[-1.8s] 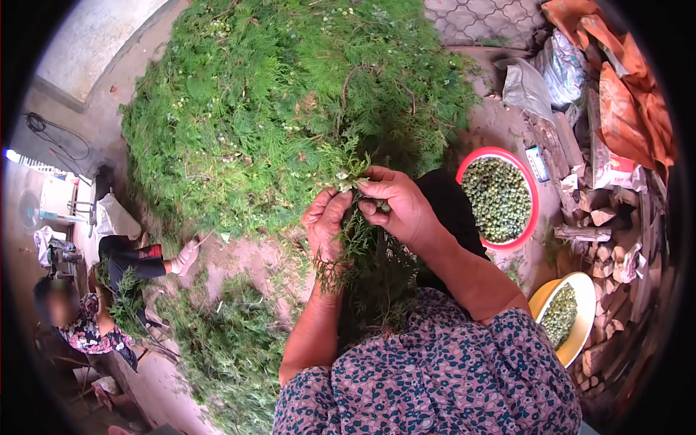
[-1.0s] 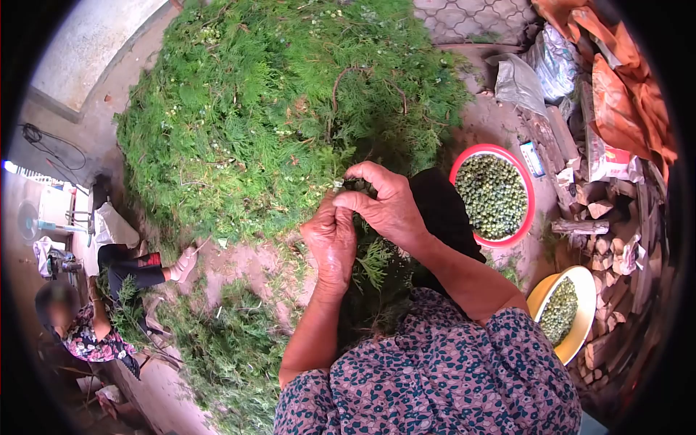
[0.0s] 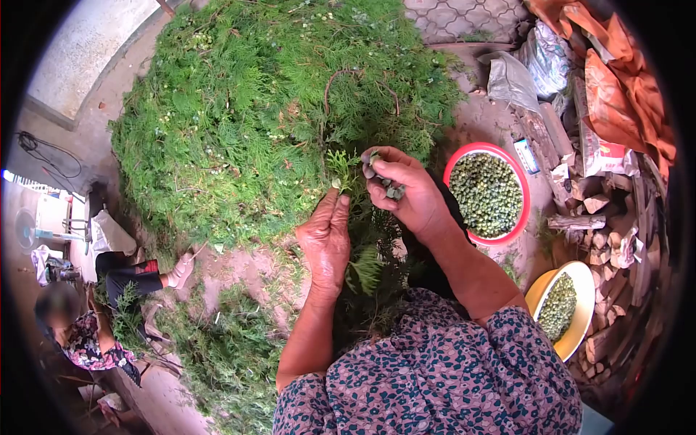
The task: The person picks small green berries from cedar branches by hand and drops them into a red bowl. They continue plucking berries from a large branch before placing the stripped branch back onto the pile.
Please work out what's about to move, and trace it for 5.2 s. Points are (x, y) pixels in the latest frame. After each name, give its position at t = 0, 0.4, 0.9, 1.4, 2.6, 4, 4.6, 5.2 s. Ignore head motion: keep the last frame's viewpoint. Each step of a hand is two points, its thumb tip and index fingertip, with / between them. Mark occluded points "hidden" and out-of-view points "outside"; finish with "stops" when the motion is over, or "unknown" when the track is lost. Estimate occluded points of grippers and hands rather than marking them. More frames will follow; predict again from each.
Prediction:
forked cedar branch: (370, 250) (376, 250) (356, 250) (353, 256) (354, 254) (348, 251) (342, 196) (345, 168)
handful of green berries: (391, 189) (449, 178) (483, 172) hidden hidden hidden hidden hidden
left hand: (345, 198)/(335, 188) (357, 201)/(350, 186) (275, 206)/(289, 228) (304, 215)/(298, 219) (327, 216)/(313, 216) (275, 234)/(286, 243) (266, 239)/(282, 233) (316, 223)/(325, 219)
right hand: (382, 159)/(371, 161) (358, 188)/(356, 176) (486, 158)/(484, 161) (510, 193)/(522, 183) (337, 211)/(337, 208) (366, 236)/(373, 223) (337, 202)/(351, 192) (328, 149)/(333, 141)

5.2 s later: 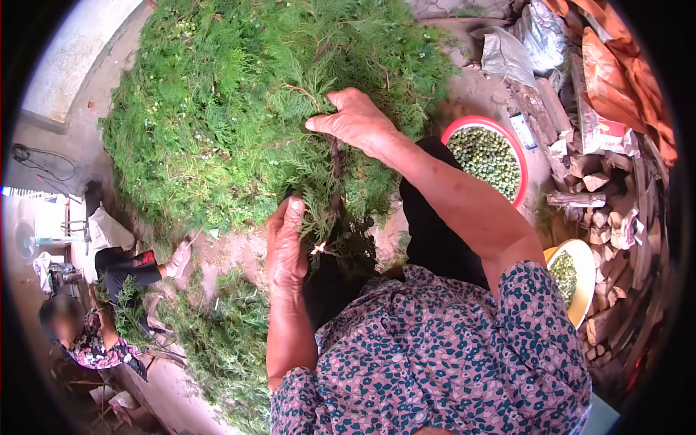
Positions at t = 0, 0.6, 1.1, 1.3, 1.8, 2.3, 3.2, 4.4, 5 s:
forked cedar branch: (329, 141) (272, 158) (279, 181) (297, 177) (308, 174) (314, 179) (314, 191) (323, 186) (327, 192)
left hand: (299, 198)/(310, 195) (289, 192)/(287, 177) (266, 188)/(276, 178) (282, 197)/(293, 191) (292, 206)/(281, 206) (319, 200)/(317, 201) (310, 210)/(304, 204) (312, 179)/(303, 170) (328, 193)/(320, 179)
right hand: (311, 123)/(316, 115) (344, 116)/(339, 128) (335, 212)/(332, 224) (342, 200)/(343, 202) (338, 205)/(333, 203) (346, 206)/(349, 202) (370, 190)/(369, 203) (370, 220)/(378, 218) (357, 153)/(353, 152)

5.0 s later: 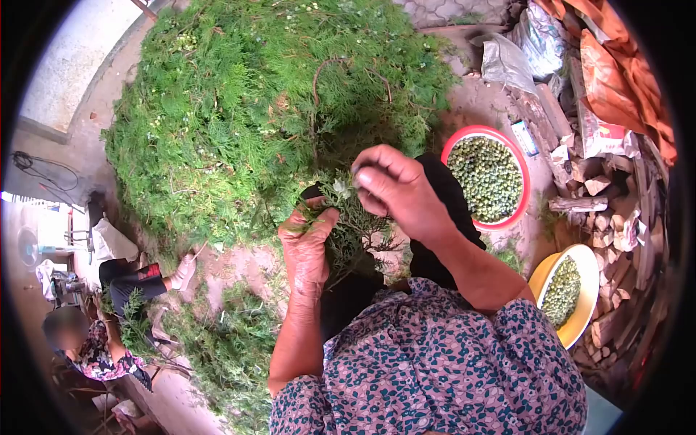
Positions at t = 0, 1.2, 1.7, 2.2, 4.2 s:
forked cedar branch: (332, 212) (334, 211) (344, 211) (346, 209) (333, 203)
left hand: (333, 213)/(325, 199) (334, 200)/(325, 197) (312, 209)/(300, 204) (315, 227)/(309, 225) (327, 202)/(324, 200)
right hand: (361, 175)/(357, 174) (349, 187)/(349, 181) (475, 137)/(470, 138) (506, 153)/(499, 159) (370, 250)/(365, 251)

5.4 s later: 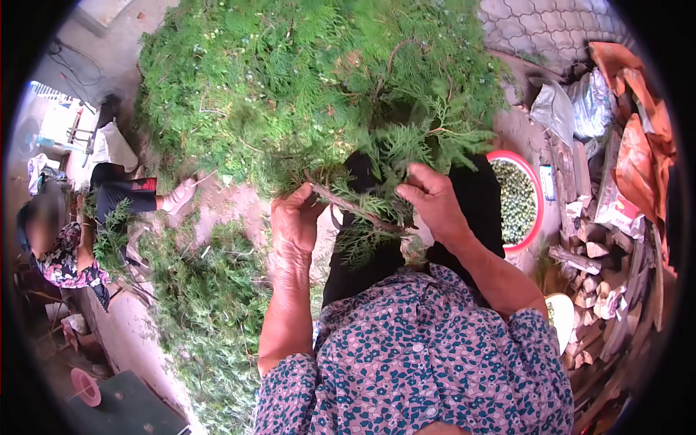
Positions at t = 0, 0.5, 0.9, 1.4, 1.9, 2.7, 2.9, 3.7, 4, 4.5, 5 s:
forked cedar branch: (353, 179) (309, 143) (261, 201) (170, 430) hidden hidden hidden hidden hidden hidden hidden
left hand: (305, 187)/(305, 178) (303, 193)/(305, 178) (265, 210)/(260, 204) (182, 426)/(182, 419) (194, 245)/(199, 238) (434, 64)/(431, 61) (448, 64)/(442, 63) (281, 166)/(283, 166) (302, 204)/(303, 202) (314, 204)/(309, 199) (302, 194)/(302, 191)
right hand: (400, 188)/(399, 181) (347, 210)/(346, 207) (345, 183)/(338, 175) (426, 113)/(420, 110) (448, 117)/(445, 126) (420, 127)/(419, 129) (422, 95)/(414, 97) (415, 76)/(409, 78) (421, 80)/(415, 81) (427, 85)/(421, 87) (416, 89)/(411, 91)

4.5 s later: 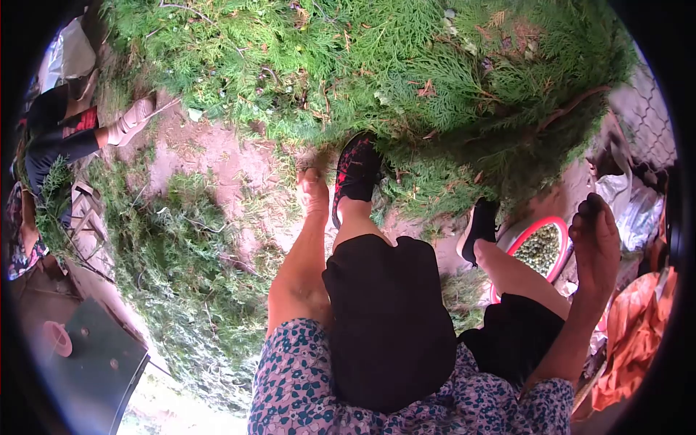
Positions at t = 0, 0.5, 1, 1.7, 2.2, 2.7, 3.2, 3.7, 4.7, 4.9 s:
left hand: (320, 179)/(316, 171) (308, 166)/(309, 160) (263, 280)/(264, 277) (566, 315)/(574, 300) (561, 307)/(565, 281) (540, 329)/(558, 322) (607, 136)/(608, 121) (491, 10)/(492, 3) (574, 24)/(565, 15) (572, 27)/(564, 17)
right hand: (603, 213)/(593, 195) (593, 210)/(581, 192) (593, 226)/(582, 205) (566, 332)/(591, 315) (424, 305)/(415, 291) (559, 288)/(542, 287) (603, 293)/(601, 283) (562, 115)/(552, 112) unknown

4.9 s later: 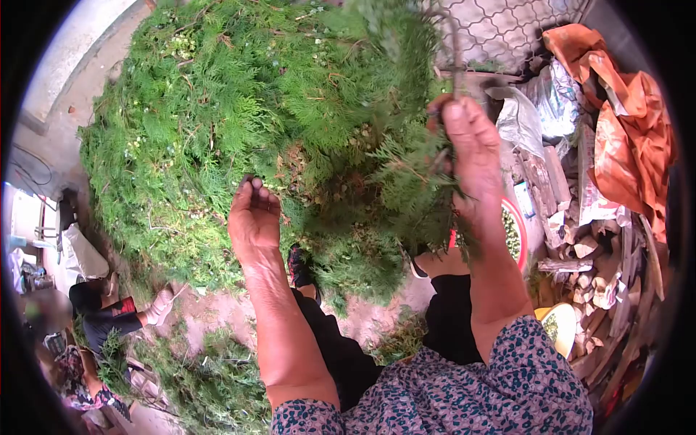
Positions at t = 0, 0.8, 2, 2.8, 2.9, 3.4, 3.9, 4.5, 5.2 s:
large cedar branch with curved stem: (424, 109) (330, 134) (334, 177) (338, 186) stops
small cedar sprig with berries: hidden hidden (354, 271) (343, 278) (331, 281) (337, 246) (336, 238) (297, 224) (260, 232)
left hand: (245, 184)/(248, 177) (274, 181)/(279, 175) (306, 207)/(295, 184) (299, 208)/(290, 190) (290, 206)/(281, 190) (332, 214)/(323, 187) (313, 189)/(306, 175) (255, 195)/(250, 185) (219, 209)/(224, 201)
right hand: (452, 102)/(435, 111) (359, 163)/(350, 176) (337, 199)/(334, 194) (362, 274)/(357, 277) (365, 268)/(357, 271) (337, 206)/(324, 205) (349, 183)/(343, 182) (394, 253)/(396, 255) (392, 289)/(395, 291)

